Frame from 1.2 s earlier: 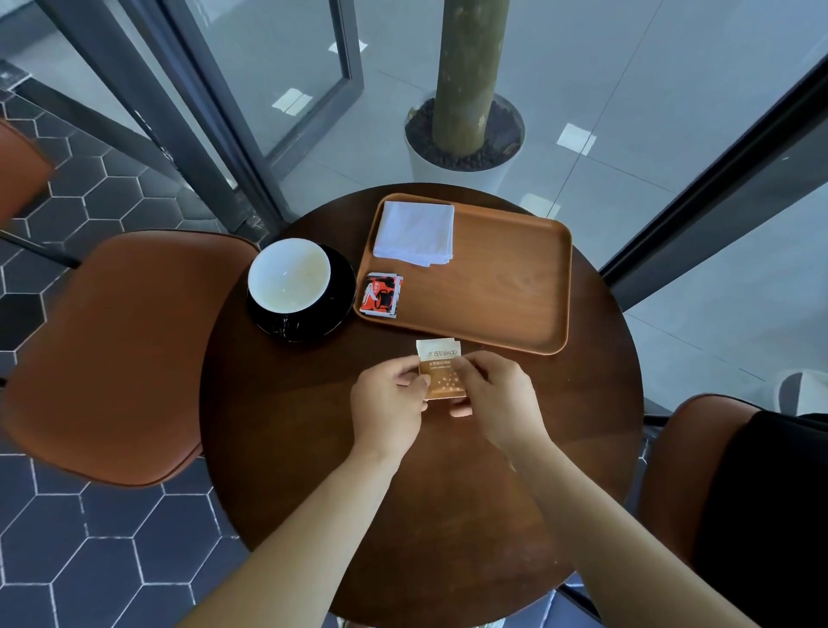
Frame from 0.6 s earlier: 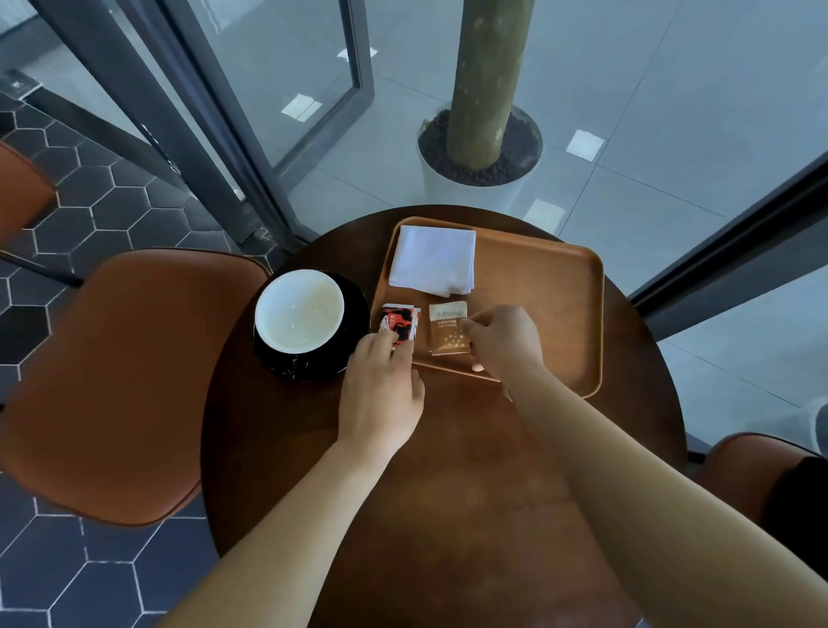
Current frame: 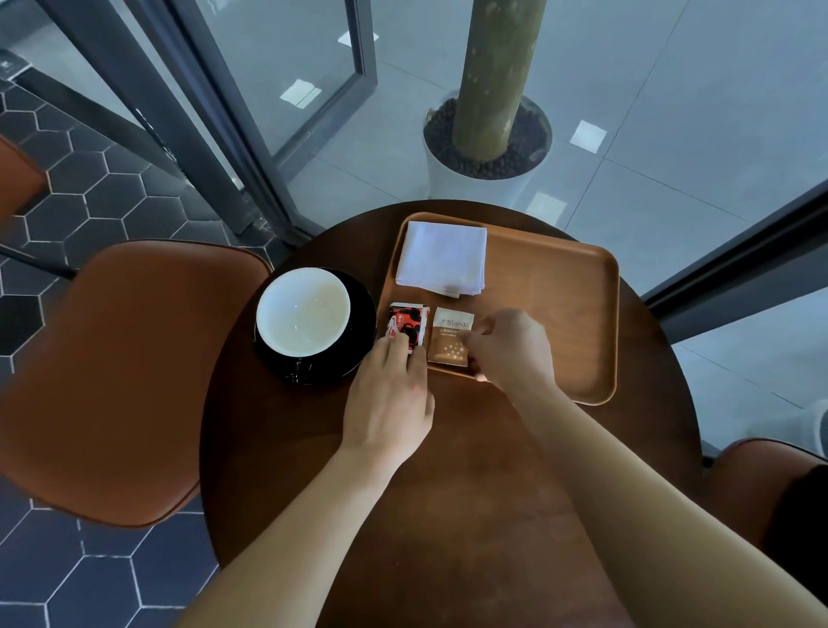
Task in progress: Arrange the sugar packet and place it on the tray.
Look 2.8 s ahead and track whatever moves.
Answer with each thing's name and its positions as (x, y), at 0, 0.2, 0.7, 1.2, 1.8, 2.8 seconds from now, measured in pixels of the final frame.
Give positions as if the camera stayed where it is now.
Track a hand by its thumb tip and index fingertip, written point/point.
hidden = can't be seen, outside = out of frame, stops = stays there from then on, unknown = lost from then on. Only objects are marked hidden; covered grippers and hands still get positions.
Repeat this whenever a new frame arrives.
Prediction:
left hand: (419, 393)/(410, 357) (418, 395)/(412, 354) (425, 397)/(425, 353) (422, 399)/(420, 358) (424, 398)/(423, 354) (425, 395)/(426, 350)
right hand: (466, 333)/(474, 340) (463, 334)/(470, 333) (453, 325)/(454, 302) (452, 323)/(456, 310) (455, 321)/(459, 307) (452, 318)/(463, 303)

